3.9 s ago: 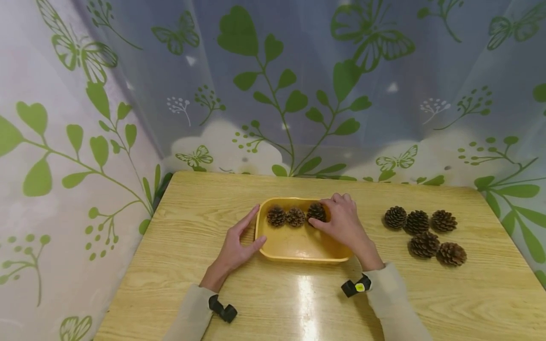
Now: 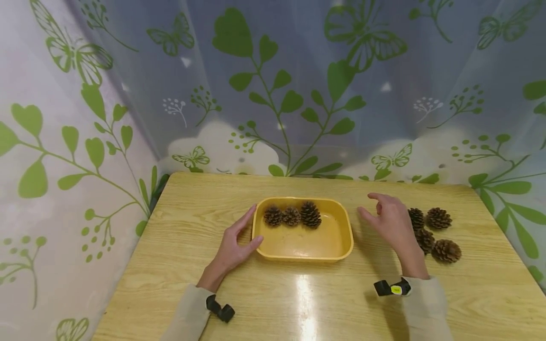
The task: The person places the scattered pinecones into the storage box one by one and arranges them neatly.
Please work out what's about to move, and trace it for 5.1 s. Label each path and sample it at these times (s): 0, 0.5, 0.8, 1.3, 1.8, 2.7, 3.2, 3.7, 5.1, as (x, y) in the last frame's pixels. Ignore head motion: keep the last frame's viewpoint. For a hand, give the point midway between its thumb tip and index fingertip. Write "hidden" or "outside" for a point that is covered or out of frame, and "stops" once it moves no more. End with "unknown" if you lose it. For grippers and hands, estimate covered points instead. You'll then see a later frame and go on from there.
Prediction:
dark brown pinecone: (390, 215) (390, 215) (390, 215) (390, 215) (392, 215) (389, 214) (386, 215) (380, 209) (359, 207)
right hand: (358, 201) (371, 199) (377, 200) (386, 202) (386, 208) (384, 210) (383, 211) (377, 205) (356, 204)

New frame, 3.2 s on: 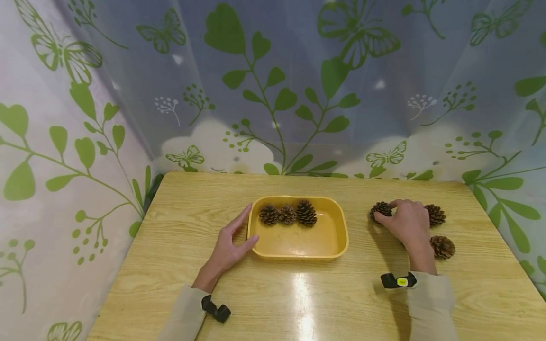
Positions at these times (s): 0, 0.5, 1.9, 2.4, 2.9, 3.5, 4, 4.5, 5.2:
dark brown pinecone: (381, 213) (375, 207) (354, 205) (342, 209) (332, 213) (328, 220) (327, 220) (325, 217) (325, 214)
right hand: (378, 209) (372, 203) (352, 202) (341, 205) (331, 209) (326, 215) (325, 217) (324, 212) (324, 211)

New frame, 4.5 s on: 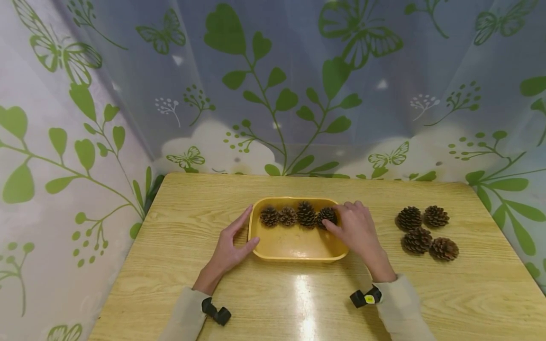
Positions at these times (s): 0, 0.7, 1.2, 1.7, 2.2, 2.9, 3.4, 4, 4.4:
right hand: (325, 214) (325, 212) (326, 213) (333, 212) (343, 210) (369, 207) (387, 207) (396, 208) (401, 209)

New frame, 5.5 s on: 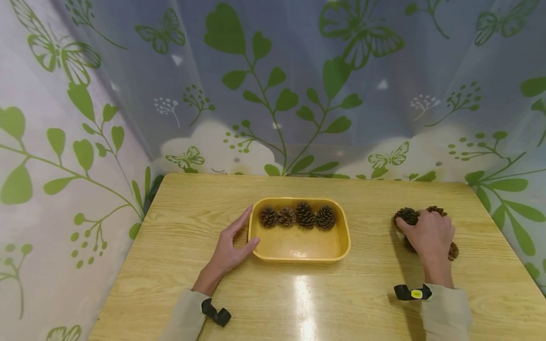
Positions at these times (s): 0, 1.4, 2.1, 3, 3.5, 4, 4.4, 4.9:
dark brown pinecone: (406, 219) (388, 216) (379, 211) (363, 210) (350, 213) (335, 218) (320, 223) (301, 225)
right hand: (401, 220) (383, 212) (374, 207) (359, 206) (346, 210) (332, 214) (317, 219) (300, 222)

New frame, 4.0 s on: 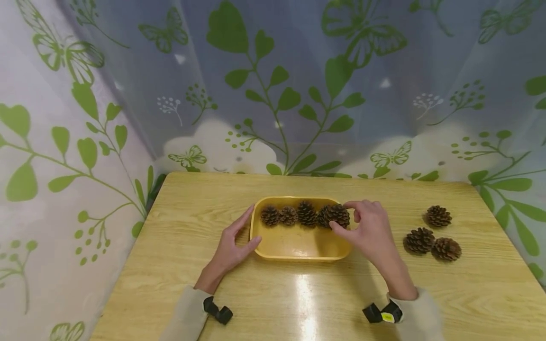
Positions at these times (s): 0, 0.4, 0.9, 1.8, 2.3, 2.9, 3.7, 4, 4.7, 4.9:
dark brown pinecone: (337, 217) (323, 221) (303, 224) (282, 234) (273, 236) (270, 237) stops
right hand: (334, 214) (319, 218) (302, 222) (280, 229) (271, 231) (268, 232) (265, 231) (266, 231) (278, 229) (286, 228)

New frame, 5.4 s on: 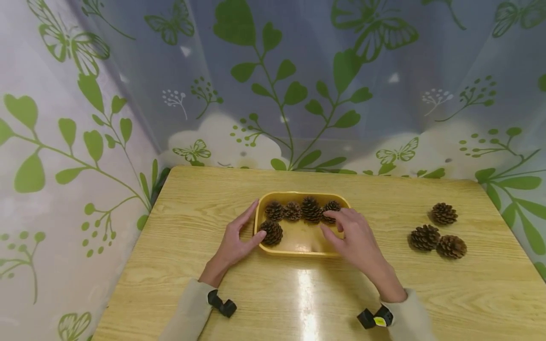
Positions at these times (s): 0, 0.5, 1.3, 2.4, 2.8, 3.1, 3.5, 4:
right hand: (320, 219) (350, 216) (368, 217) (396, 216) (405, 218) (408, 220) (411, 222) (414, 224)

